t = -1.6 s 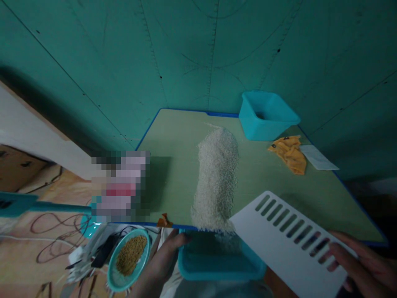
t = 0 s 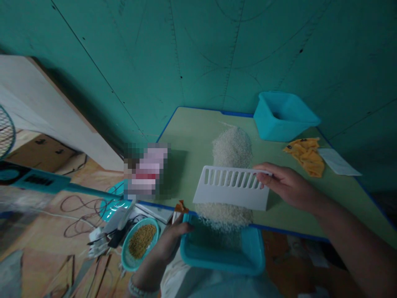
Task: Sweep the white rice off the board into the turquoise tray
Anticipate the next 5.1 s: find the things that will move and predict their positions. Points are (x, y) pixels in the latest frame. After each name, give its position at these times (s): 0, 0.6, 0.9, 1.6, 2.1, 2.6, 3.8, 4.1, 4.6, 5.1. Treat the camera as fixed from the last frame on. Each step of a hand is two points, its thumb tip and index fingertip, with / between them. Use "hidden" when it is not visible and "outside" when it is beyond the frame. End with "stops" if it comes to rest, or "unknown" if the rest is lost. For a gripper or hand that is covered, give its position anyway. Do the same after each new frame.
white slotted plastic scraper: (233, 187) (235, 189) (245, 171) (210, 178) (247, 171) (287, 139) (287, 143) (283, 141) (280, 134) (274, 135)
pile of white rice: (230, 166) (231, 162) (220, 195) (234, 161) (230, 173) stops
right hand: (256, 176)/(248, 177) (260, 178)/(251, 179) (269, 173)/(266, 172) (218, 186)/(224, 187) (268, 181)/(269, 181) (304, 148)/(302, 146) (304, 149)/(302, 146) (304, 147)/(302, 145) (302, 141)/(301, 140) (297, 141)/(296, 140)

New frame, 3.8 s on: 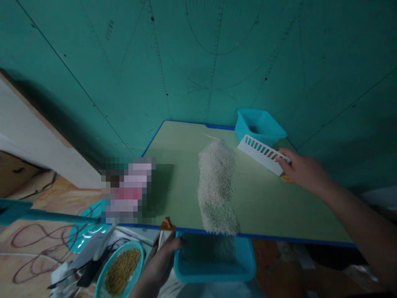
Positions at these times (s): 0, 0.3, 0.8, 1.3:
white slotted plastic scraper: (264, 154) (260, 152) (257, 146) (253, 148)
right hand: (277, 159)/(276, 156) (276, 158)/(275, 156) (275, 153)/(275, 152) (271, 153)/(271, 151)

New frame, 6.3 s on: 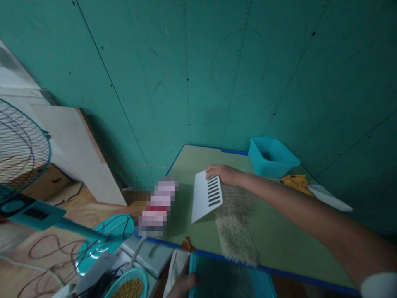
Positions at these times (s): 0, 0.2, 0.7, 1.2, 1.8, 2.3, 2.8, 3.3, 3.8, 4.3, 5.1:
white slotted plastic scraper: (207, 195) (217, 195) (233, 187) (282, 198) (325, 259) (300, 289) (307, 244) (282, 235) (284, 257) (288, 256) (239, 204)
turquoise rectangular tray: (231, 280) (231, 281) (234, 287) (235, 288) (246, 292) (238, 291) (241, 287) (235, 285) (236, 285) (236, 284) (229, 282)
pile of white rice: (236, 221) (238, 222) (234, 215) (234, 215) (234, 215) (237, 207) (236, 205) (235, 205) (236, 207) (234, 208) (229, 229)
left hand: (198, 277)/(199, 244) (197, 274)/(197, 242) (201, 276)/(207, 253) (202, 265)/(204, 243) (213, 266)/(214, 245) (209, 268)/(210, 244) (210, 265)/(212, 245) (204, 265)/(205, 242) (206, 265)/(207, 242) (206, 263)/(208, 243) (200, 265)/(201, 241)
right hand: (211, 177)/(205, 180) (220, 178)/(214, 182) (244, 171)/(233, 174) (301, 201)/(293, 201) (356, 268)/(354, 273) (321, 278)/(317, 288) (333, 247)/(331, 254) (300, 231)/(300, 239) (305, 251)/(303, 261) (317, 254)/(318, 270) (257, 196)/(256, 200)

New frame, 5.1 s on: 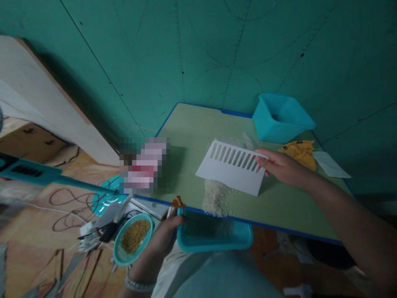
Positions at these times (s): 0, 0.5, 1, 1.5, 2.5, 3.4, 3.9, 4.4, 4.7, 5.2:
white slotted plastic scraper: (233, 167) (229, 176) (228, 188) (232, 178) (227, 180) (222, 191) (221, 192) (222, 194) (222, 199) (279, 134)
pile of white rice: (218, 190) (217, 199) (232, 155) (233, 149) (230, 149) (231, 152) (231, 153) (231, 154) (230, 158) (230, 158)
right hand: (254, 159)/(251, 164) (249, 166)/(249, 173) (250, 177)/(248, 184) (258, 171)/(252, 175) (248, 170)/(246, 175) (243, 177)/(235, 177) (243, 179)/(235, 179) (243, 181)/(235, 181) (244, 187)/(235, 186) (305, 140)/(300, 133)

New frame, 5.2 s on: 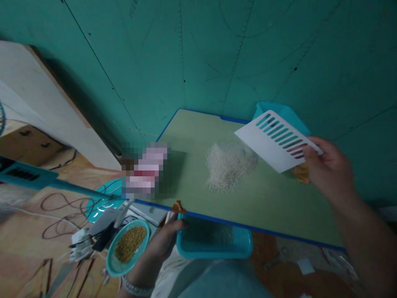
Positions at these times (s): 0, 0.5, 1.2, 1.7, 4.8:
white slotted plastic scraper: (277, 141) (260, 137) (249, 139) (243, 152) (251, 184)
pile of white rice: (230, 166) (230, 166) (230, 164) (230, 166) (221, 177)
right hand: (302, 147)/(297, 140) (276, 144)/(272, 137) (265, 147)/(261, 140) (263, 163)/(254, 156) (260, 202)/(255, 189)

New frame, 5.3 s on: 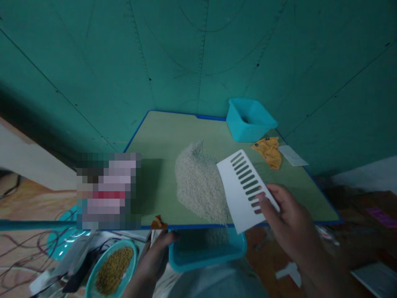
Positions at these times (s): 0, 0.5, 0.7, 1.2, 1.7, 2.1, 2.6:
white slotted plastic scraper: (246, 190) (267, 184) (256, 187) (254, 207) (255, 223) (259, 227) (262, 213)
right hand: (260, 197)/(258, 191) (284, 185)/(280, 184) (277, 186)/(273, 185) (273, 201)/(266, 200) (276, 211)/(266, 210) (284, 219)/(274, 215) (290, 213)/(282, 209)

